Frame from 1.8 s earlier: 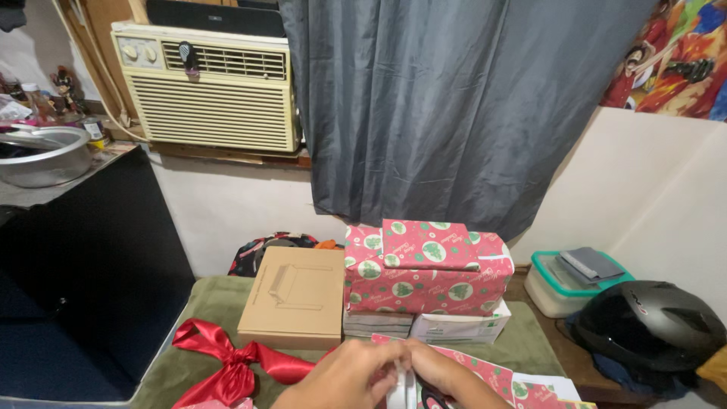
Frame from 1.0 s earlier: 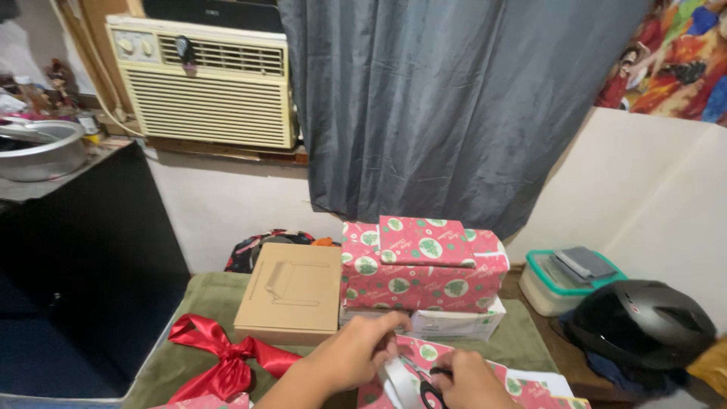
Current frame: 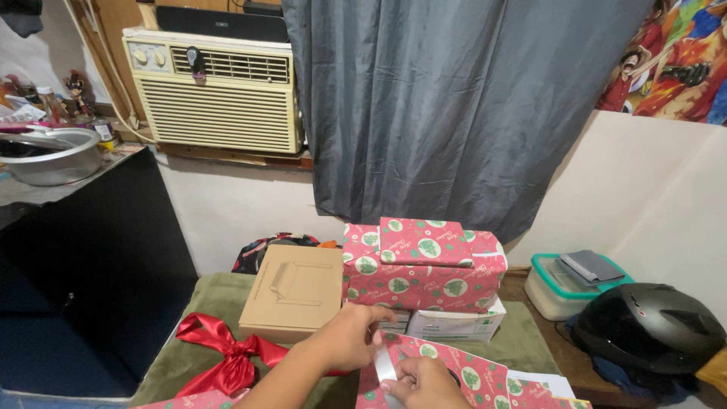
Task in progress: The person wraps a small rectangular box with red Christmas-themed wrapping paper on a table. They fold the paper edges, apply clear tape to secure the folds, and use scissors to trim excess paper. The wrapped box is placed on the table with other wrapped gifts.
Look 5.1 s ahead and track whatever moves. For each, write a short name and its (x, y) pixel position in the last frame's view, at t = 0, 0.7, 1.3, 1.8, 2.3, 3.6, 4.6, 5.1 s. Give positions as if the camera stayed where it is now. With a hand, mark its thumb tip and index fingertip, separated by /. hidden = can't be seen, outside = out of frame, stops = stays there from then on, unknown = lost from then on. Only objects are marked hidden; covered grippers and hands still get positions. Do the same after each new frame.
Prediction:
roll of clear tape: (386, 374) (384, 374) (385, 376) (391, 388) (405, 376) (383, 366) (380, 377) (382, 370)
black-handled scissors: (451, 378) (451, 378) (451, 378) (451, 378) hidden (432, 382) (421, 355) (441, 365)
left hand: (374, 341)/(393, 318) (370, 362)/(370, 349) (372, 344)/(379, 325) (368, 353)/(376, 350) (387, 350)/(393, 346) (380, 338)/(387, 322) (383, 358)/(401, 330) (384, 357)/(402, 322)
right hand: (388, 387)/(394, 385) (383, 386)/(394, 384) (384, 388)/(395, 385) (381, 374)/(398, 387) (425, 368)/(434, 377) (436, 398)/(449, 383) (438, 367)/(439, 344) (451, 372)/(453, 357)

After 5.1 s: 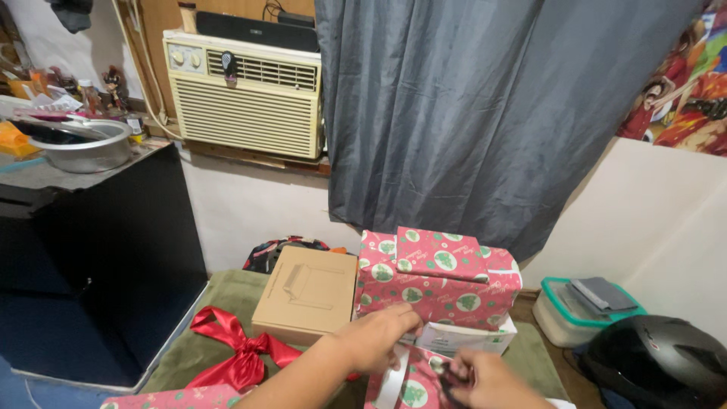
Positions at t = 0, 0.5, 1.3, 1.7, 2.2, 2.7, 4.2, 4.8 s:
roll of clear tape: (393, 378) (392, 381) (384, 383) (380, 381) (381, 392) (384, 391) (384, 387) (384, 395)
black-handled scissors: (452, 378) (454, 394) stops
left hand: (395, 365)/(415, 332) (380, 353)/(380, 317) (302, 404)/(308, 383) (326, 372)/(330, 366) (369, 364)/(368, 362) (377, 361)/(375, 354) (376, 355)/(374, 338) (378, 384)/(382, 360)
right hand: (459, 389)/(461, 375) (395, 386)/(395, 384) (384, 390)/(387, 390) (380, 393)/(389, 394) (380, 393)/(388, 395) (384, 392)/(389, 397) (384, 390)/(387, 390) (385, 394)/(385, 395)

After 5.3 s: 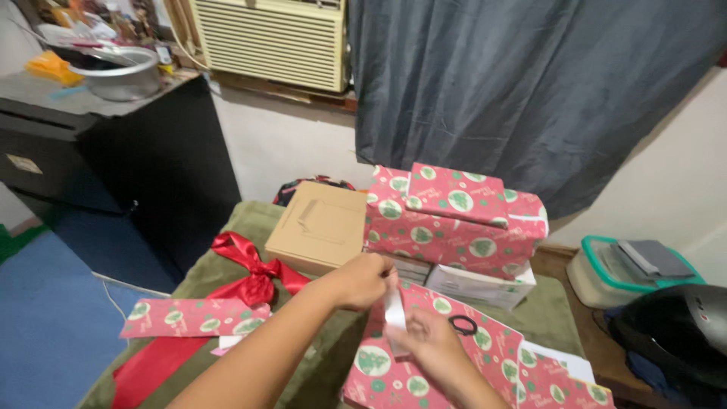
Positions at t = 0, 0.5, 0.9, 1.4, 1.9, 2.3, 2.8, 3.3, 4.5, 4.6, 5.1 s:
roll of clear tape: (395, 322) (392, 340) (376, 318) (375, 325) (375, 319) (375, 317) (381, 311) (391, 321) (325, 333) stops
black-handled scissors: (459, 328) (459, 328) (434, 334) (452, 333) (435, 313) (421, 301) (428, 307) (439, 330) stops
left hand: (388, 283)/(389, 285) (398, 272)/(402, 276) (390, 272)/(393, 276) (380, 307)/(385, 269) (384, 285)/(384, 274) (395, 285)/(388, 273) (395, 279)/(386, 268) (367, 333)/(364, 302) (299, 332)/(311, 317) (294, 303)/(307, 291) (315, 302)/(319, 289)
right hand: (394, 330)/(393, 330) (395, 320)/(396, 333) (440, 336)/(442, 320) (456, 346)/(465, 330) (446, 336)/(436, 293) (427, 321)/(425, 289) (435, 328)/(429, 290) (440, 348)/(434, 319) (320, 360)/(324, 344) (323, 366)/(327, 354) (343, 310)/(342, 312)

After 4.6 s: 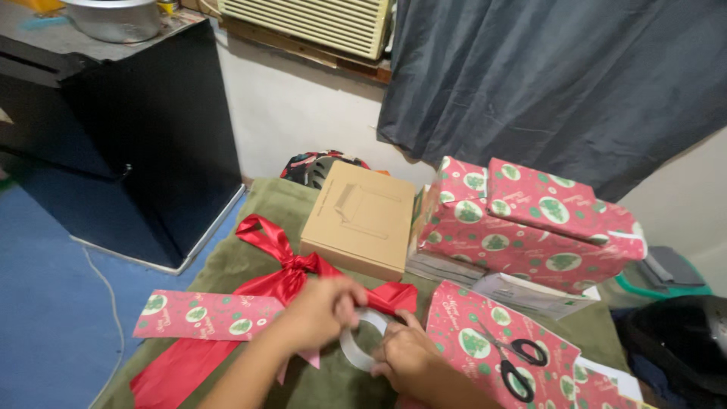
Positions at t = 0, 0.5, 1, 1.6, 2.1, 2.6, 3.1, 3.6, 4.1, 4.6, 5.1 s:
left hand: (349, 312)/(364, 299) (374, 312)/(375, 295) (408, 362)/(395, 348) (407, 380)/(396, 370) (408, 381)/(398, 374) (405, 380)/(397, 376) (395, 401)/(402, 381) (409, 408)/(405, 374) (425, 406)/(406, 361) (456, 408)/(417, 353) (434, 397)/(404, 358)
right hand: (370, 377)/(373, 363) (406, 323)/(400, 323) (434, 375)/(436, 370) (426, 385)/(442, 386) (428, 390)/(445, 382) (423, 389)/(446, 383) (425, 392)/(449, 388) (425, 388)/(447, 385) (426, 385)/(446, 382) (557, 341)/(560, 332) (574, 331)/(575, 339)

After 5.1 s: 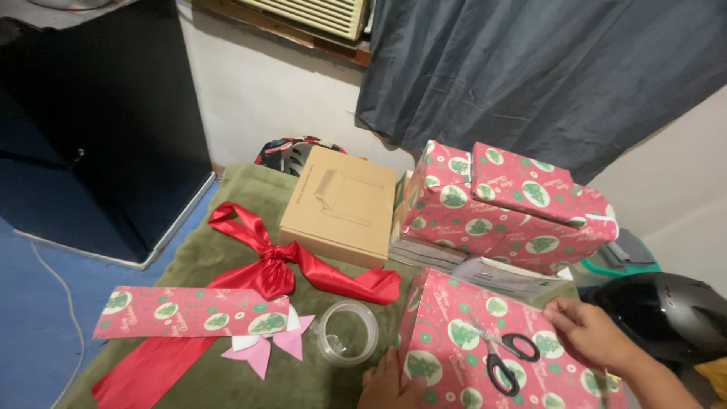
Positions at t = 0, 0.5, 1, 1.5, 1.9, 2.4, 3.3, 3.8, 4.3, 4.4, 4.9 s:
left hand: (419, 383)/(388, 347) (423, 382)/(391, 346) (421, 385)/(401, 332) (427, 381)/(405, 339) (401, 374)/(396, 342) (390, 371)/(396, 355) (382, 380)/(382, 375) (383, 387)/(384, 382) (391, 407)/(393, 396) (384, 408)/(387, 394) (417, 380)/(390, 322)
right hand: (550, 313)/(550, 320) (515, 304)/(517, 295) (444, 278)/(449, 281) (449, 278)/(447, 270) (461, 293)/(464, 283) (458, 288)/(462, 290) (408, 325)/(444, 271) (410, 325)/(443, 273) (409, 320)/(443, 271) (409, 318)/(443, 272) (449, 282)/(454, 279)

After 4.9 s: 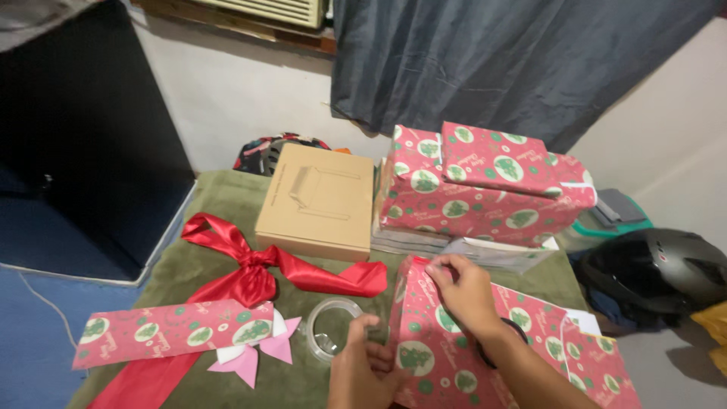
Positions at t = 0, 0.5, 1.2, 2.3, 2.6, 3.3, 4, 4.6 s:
flat box in red Christmas paper: (473, 339) (472, 334) (476, 328) (475, 321) (474, 320) (470, 326) (468, 322) (465, 306)
left hand: (407, 374)/(375, 318) (401, 371)/(366, 306) (401, 376)/(355, 306) (394, 367)/(357, 325) (395, 366)/(357, 323) (389, 367)/(354, 317) (383, 277)/(378, 273) (397, 269)/(394, 256)
right hand: (432, 270)/(438, 265) (426, 262)/(435, 260) (410, 289)/(415, 261) (411, 260)/(412, 255) (406, 280)/(402, 264) (398, 299)/(404, 260) stops

